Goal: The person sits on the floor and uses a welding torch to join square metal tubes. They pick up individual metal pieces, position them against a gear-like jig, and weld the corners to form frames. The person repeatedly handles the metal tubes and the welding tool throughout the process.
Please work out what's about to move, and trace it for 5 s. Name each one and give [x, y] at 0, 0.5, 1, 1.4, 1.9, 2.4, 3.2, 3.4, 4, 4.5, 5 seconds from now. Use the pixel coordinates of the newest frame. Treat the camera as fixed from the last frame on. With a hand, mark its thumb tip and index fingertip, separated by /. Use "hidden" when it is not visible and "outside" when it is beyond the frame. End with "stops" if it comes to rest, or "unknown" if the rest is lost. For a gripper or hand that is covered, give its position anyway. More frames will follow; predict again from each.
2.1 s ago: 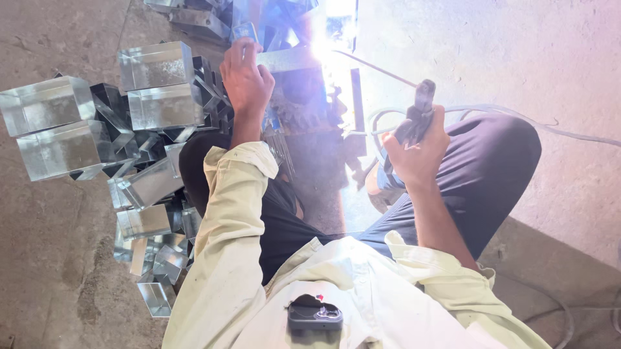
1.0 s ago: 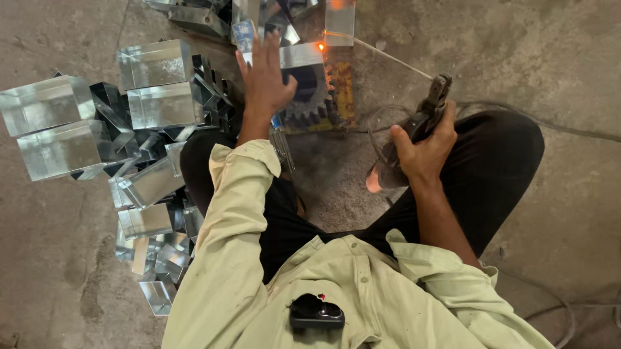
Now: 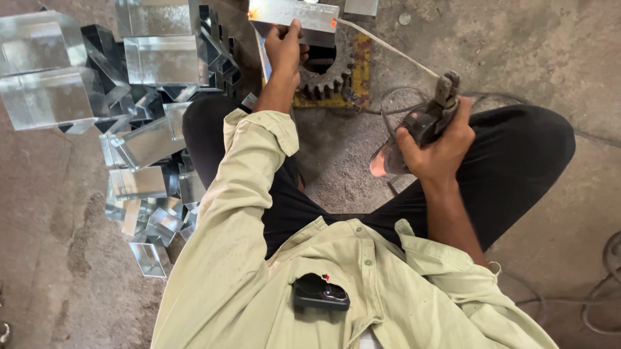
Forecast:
welding electrode holder with rod: [438, 111] [435, 112] [436, 111] [437, 113] [438, 112] [458, 108] [461, 107] [454, 107] stops
galvanized sheet-metal box: [293, 19] [293, 24] [289, 24] [293, 23] [291, 23] [293, 20] [296, 39] [301, 33] [310, 34] stops
left hand: [296, 22]/[297, 30] [247, 10]/[251, 9] [239, 4]/[242, 11] [241, 4]/[243, 6] [237, 4]/[245, 9] [283, 17]/[292, 26] [308, 23]/[314, 16] [319, 18]/[317, 11] [284, 26]/[280, 9] [279, 26]/[277, 16] [279, 26]/[278, 16]
right hand: [402, 123]/[437, 110] [401, 126]/[435, 109] [400, 126]/[435, 108] [401, 127]/[435, 112] [408, 130]/[444, 100] [414, 119]/[454, 108] [419, 118]/[456, 109] [418, 120]/[451, 109] [418, 120]/[449, 108] [419, 120]/[452, 104] [417, 120]/[447, 110]

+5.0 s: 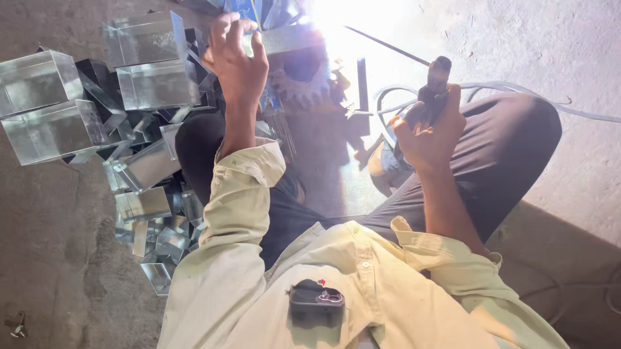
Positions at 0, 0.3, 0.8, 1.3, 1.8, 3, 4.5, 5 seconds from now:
welding electrode holder with rod: [431, 98] [439, 95] [445, 96] [437, 99] [416, 105] [421, 100] [442, 92] [440, 100]
galvanized sheet-metal box: [285, 41] [286, 38] [289, 38] [276, 32] [275, 31] [276, 33] [278, 26] [265, 31]
left hand: [256, 36]/[254, 28] [253, 33]/[248, 18] [302, 58]/[285, 17] [270, 30]/[268, 26] [276, 34]/[280, 43] [260, 42]/[269, 52] [314, 55]/[316, 57] [263, 21]/[268, 26]
right hand: [399, 113]/[428, 100] [405, 111]/[435, 92] [408, 108]/[441, 93] [403, 111]/[433, 96] [386, 120]/[416, 101] [392, 117]/[420, 99] [398, 108]/[440, 82] [396, 114]/[440, 92]

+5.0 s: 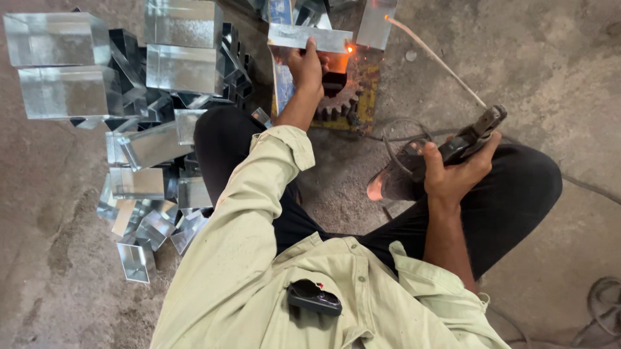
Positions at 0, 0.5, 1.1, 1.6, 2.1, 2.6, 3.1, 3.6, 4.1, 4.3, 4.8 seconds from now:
welding electrode holder with rod: [472, 139] [466, 141] [451, 131] [452, 123] [448, 126] [454, 118] [453, 117] [449, 124] [451, 125] stops
galvanized sheet-metal box: [195, 192] [195, 192] [195, 192] [203, 199] [213, 223] [197, 72] [333, 49] [334, 41] [336, 42] [337, 39] [337, 46]
right hand: [428, 142]/[472, 131] [428, 146]/[465, 136] [428, 144]/[450, 125] [430, 139]/[452, 114] [418, 139]/[455, 112] [421, 125]/[452, 115] [419, 120]/[451, 113] [418, 131]/[448, 120] [420, 130]/[450, 120] [424, 129]/[452, 117] [423, 130]/[455, 121]

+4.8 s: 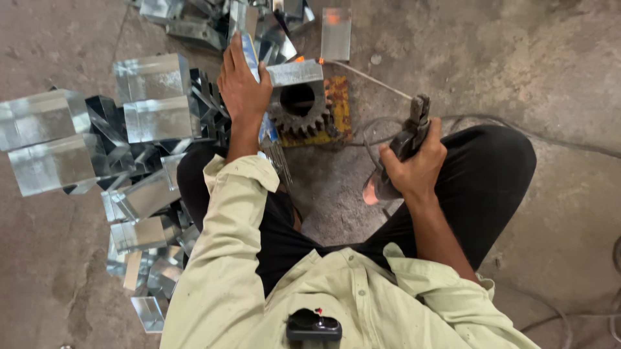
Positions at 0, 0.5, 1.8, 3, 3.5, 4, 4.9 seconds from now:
galvanized sheet-metal box: [287, 75] [286, 72] [281, 64] stops
left hand: [260, 64]/[234, 30] [260, 63]/[234, 28] [276, 67]/[275, 65] [244, 53]/[247, 66] [245, 55]/[248, 65] [246, 54]/[249, 66] [275, 66]/[279, 65]

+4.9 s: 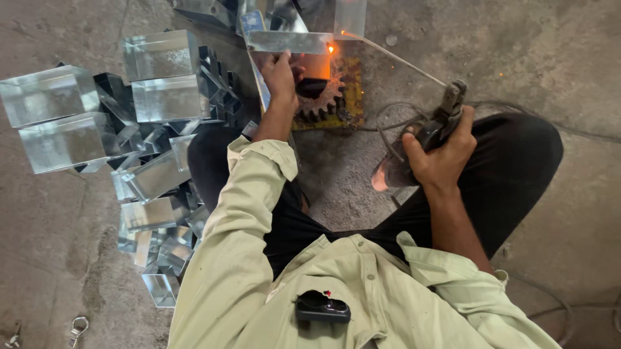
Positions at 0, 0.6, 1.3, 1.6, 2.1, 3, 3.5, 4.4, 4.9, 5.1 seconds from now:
galvanized sheet-metal box: [290, 48] [286, 53] [302, 49] [303, 51] [306, 55] [307, 54] [307, 55] [306, 52] [297, 46] [293, 45]
left hand: [286, 49]/[290, 49] [300, 78]/[299, 77] [314, 48]/[303, 35] [312, 50]/[296, 31] [287, 46]/[279, 28] [287, 47]/[283, 35] [288, 47]/[283, 35] [299, 49]/[281, 23] [304, 47]/[291, 47] [286, 49]/[287, 47]

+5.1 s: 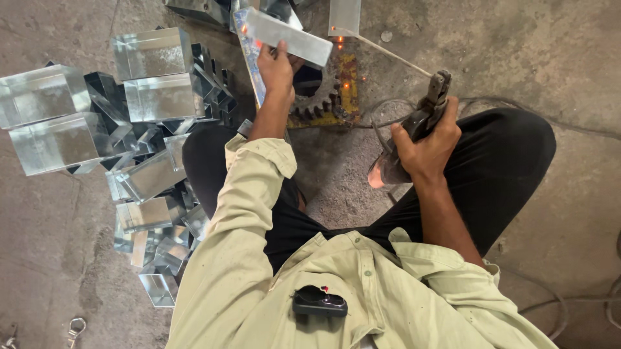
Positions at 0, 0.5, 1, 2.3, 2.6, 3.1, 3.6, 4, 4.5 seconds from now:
welding electrode holder with rod: [429, 109] [413, 117] [414, 116] [424, 110] [425, 109] [432, 115] [433, 115] [421, 120] [416, 106]
left hand: [281, 43]/[282, 42] [279, 41]/[281, 47] [279, 44]/[284, 53] [278, 48]/[282, 56] [281, 47]/[283, 51] [287, 48]/[286, 48] unknown
right hand: [397, 121]/[427, 108] [384, 129]/[413, 113] [385, 128]/[412, 111] [391, 124]/[419, 107] [394, 121]/[425, 102] [397, 125]/[430, 109] [402, 123]/[435, 111] [394, 131]/[425, 113] [403, 119]/[423, 89]

